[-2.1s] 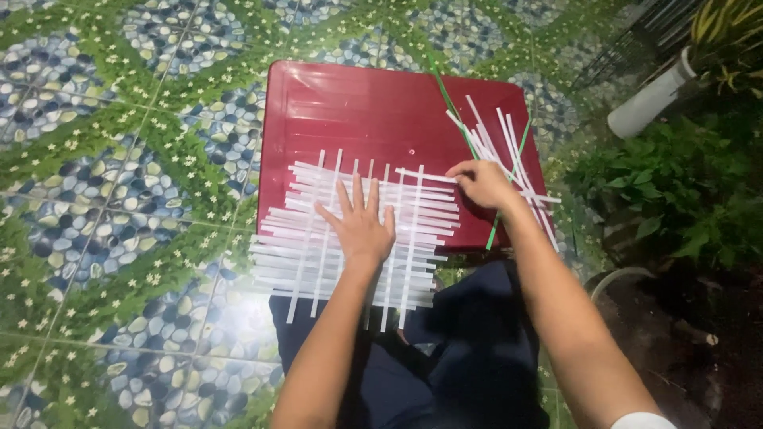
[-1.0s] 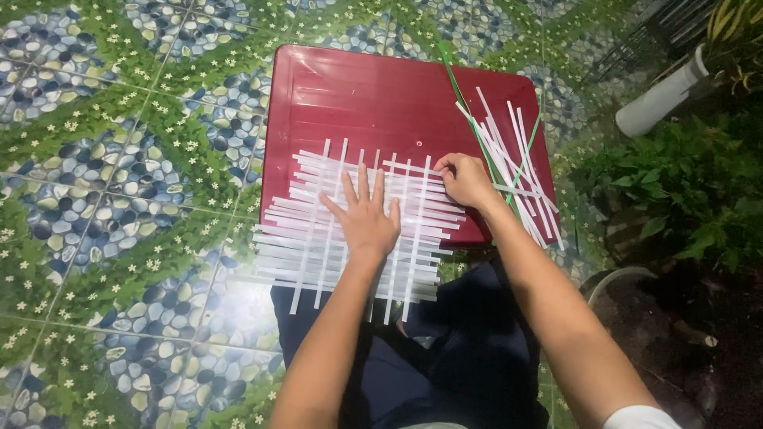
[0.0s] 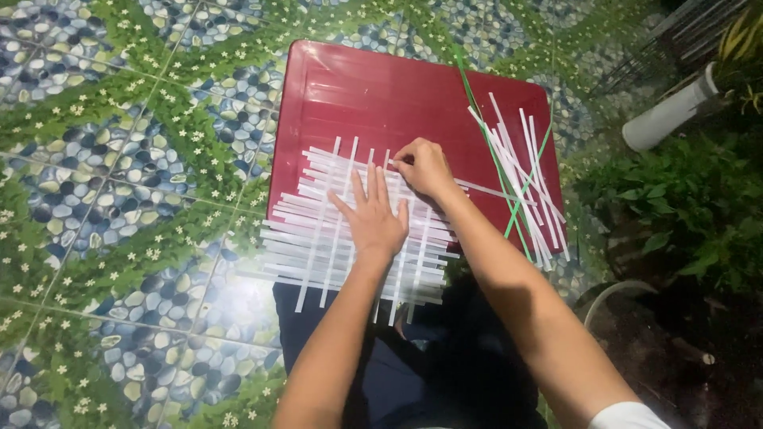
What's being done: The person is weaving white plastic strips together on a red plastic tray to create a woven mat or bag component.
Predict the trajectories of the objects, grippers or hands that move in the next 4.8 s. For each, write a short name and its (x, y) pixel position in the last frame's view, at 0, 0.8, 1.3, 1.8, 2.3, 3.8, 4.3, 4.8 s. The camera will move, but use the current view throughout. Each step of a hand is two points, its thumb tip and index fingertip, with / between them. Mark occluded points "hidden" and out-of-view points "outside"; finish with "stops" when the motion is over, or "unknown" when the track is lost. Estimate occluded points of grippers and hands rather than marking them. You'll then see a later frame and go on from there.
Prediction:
woven white strip mat: (361, 229) (367, 245) (369, 254) stops
white plastic strip: (453, 181) (459, 195) (460, 201) (456, 198) (452, 198) (458, 202) (458, 200) (456, 194)
left hand: (404, 203)/(381, 172) (402, 215)/(377, 186) (402, 221)/(374, 192) (402, 222)/(374, 193) (402, 222)/(373, 192) (402, 221)/(374, 193) stops
right hand: (395, 165)/(395, 160) (393, 179)/(392, 171) (390, 187)/(389, 181) (390, 185)/(389, 179) (406, 187)/(404, 175) (424, 192)/(418, 188) stops

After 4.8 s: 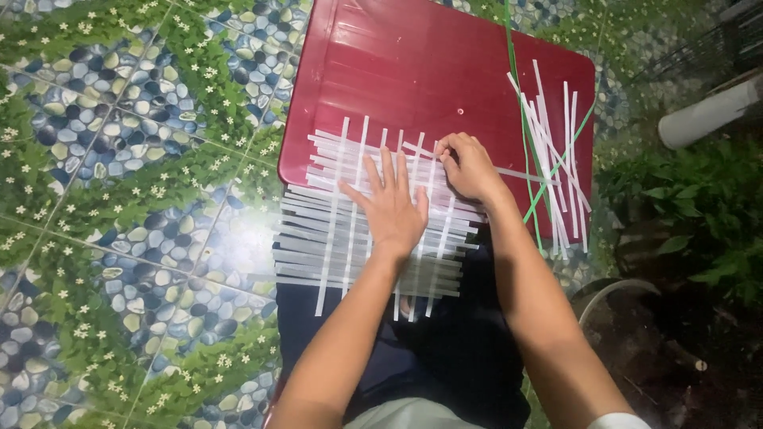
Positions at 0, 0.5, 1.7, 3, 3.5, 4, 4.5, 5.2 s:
white plastic strip: (482, 167) (479, 164) (468, 170) (460, 161) (460, 159) (459, 167) (458, 165) (453, 155)
left hand: (420, 188)/(401, 155) (419, 189)/(400, 155) (420, 190)/(401, 156) (419, 190)/(399, 157) (418, 189)/(397, 160) (419, 198)/(397, 167) stops
right hand: (442, 159)/(439, 155) (441, 157)/(438, 153) (411, 141)/(408, 130) (392, 143)/(387, 124) (393, 148)/(393, 143) (389, 150)/(388, 142) (390, 152)/(388, 135) (388, 150)/(386, 134)

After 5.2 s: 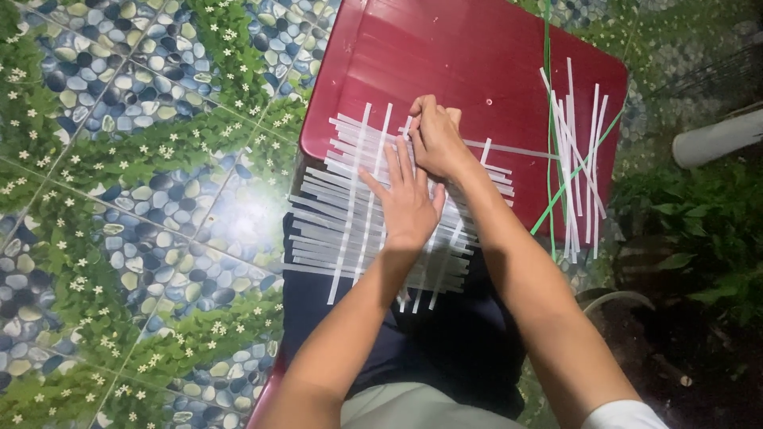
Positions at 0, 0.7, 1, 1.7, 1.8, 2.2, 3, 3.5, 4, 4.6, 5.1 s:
woven white strip mat: (396, 210) (396, 210) (395, 208) (395, 208) (395, 208) (394, 208) (392, 207) (393, 207) (393, 206) (392, 203) (399, 180)
white plastic strip: (479, 144) (474, 152) (468, 153) (465, 149) (459, 140) (459, 150) (446, 145) (444, 144) (445, 144) (445, 142) (446, 120)
left hand: (438, 185)/(418, 151) (435, 186)/(416, 159) (434, 185)/(415, 160) (430, 188)/(415, 155) (430, 188)/(414, 157) (431, 188)/(414, 166) (422, 193)/(409, 163) (422, 193)/(409, 167) (427, 189)/(411, 162) (440, 178)/(416, 140) (443, 152)/(421, 116)
right hand: (413, 132)/(413, 115) (411, 137)/(395, 103) (409, 132)/(393, 116) (396, 130)/(389, 124) (387, 133)/(381, 124) (386, 123)/(381, 122) (375, 123)/(369, 114) (375, 128)/(361, 116) (381, 127)/(365, 113) (466, 155)/(460, 142) (496, 132)/(496, 111)

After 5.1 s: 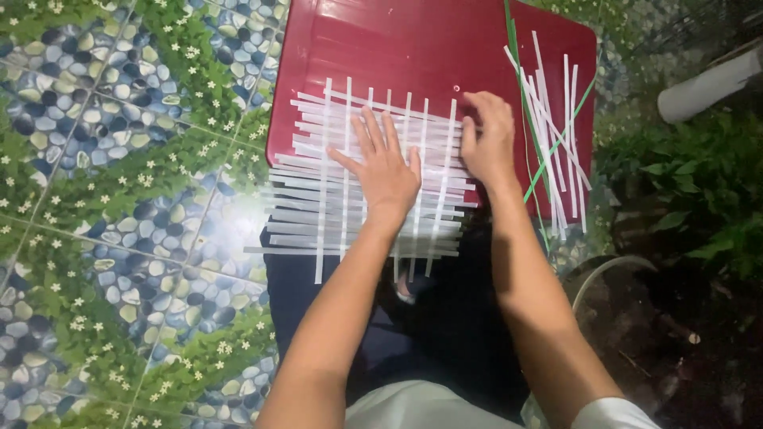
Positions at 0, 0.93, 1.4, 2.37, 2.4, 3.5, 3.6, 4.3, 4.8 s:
woven white strip mat: (372, 182) (382, 170) (389, 141) (390, 134) stops
white plastic strip: (411, 114) (417, 105) (422, 74) (416, 61) (416, 60) (409, 58) (407, 58) stops
left hand: (412, 148)/(385, 114) (414, 138)/(388, 106) (422, 110)/(396, 68) (418, 123)/(397, 80) (416, 125)/(399, 84) (393, 134)/(388, 102) (395, 132)/(391, 102) (424, 96)/(393, 61) (434, 98)/(396, 59)
right hand: (464, 120)/(460, 99) (424, 103)/(413, 91) (392, 67)/(384, 51) (372, 72)/(361, 61) (370, 72)/(360, 61) (357, 86)/(358, 62) (342, 103)/(356, 60) (415, 72)/(403, 56) (421, 78)/(402, 62)

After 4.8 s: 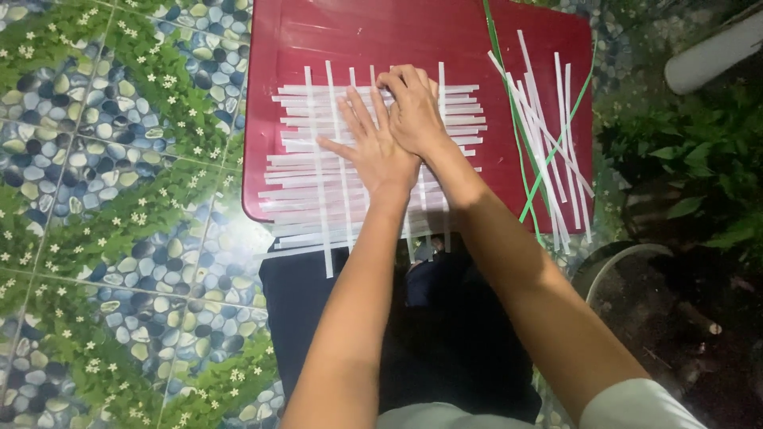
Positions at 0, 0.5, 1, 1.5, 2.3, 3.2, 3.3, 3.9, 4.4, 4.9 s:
left hand: (417, 123)/(372, 87) (416, 125)/(372, 88) (403, 126)/(371, 89) (402, 127)/(372, 90) (399, 126)/(370, 90) (402, 122)/(369, 85) (403, 122)/(369, 86) (404, 122)/(370, 86) (402, 122)/(370, 86) (398, 124)/(370, 89)
right hand: (402, 102)/(380, 88) (402, 105)/(381, 87) (441, 133)/(440, 110) (445, 133)/(449, 119) (470, 121)/(473, 106) (457, 122)/(456, 108) (461, 123)/(458, 109) (462, 137)/(460, 130) (461, 134)/(463, 125) (416, 128)/(406, 107)

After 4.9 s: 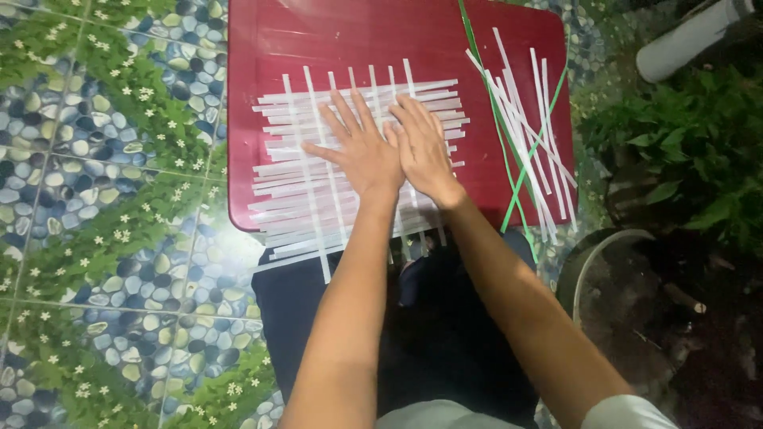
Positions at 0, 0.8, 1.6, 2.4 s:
left hand: (382, 127)/(352, 93) (362, 146)/(335, 115) (361, 145)/(334, 112) (360, 143)/(332, 108)
right hand: (400, 130)/(389, 109) (402, 134)/(388, 111) (368, 112)/(360, 82) (365, 115)/(353, 84)

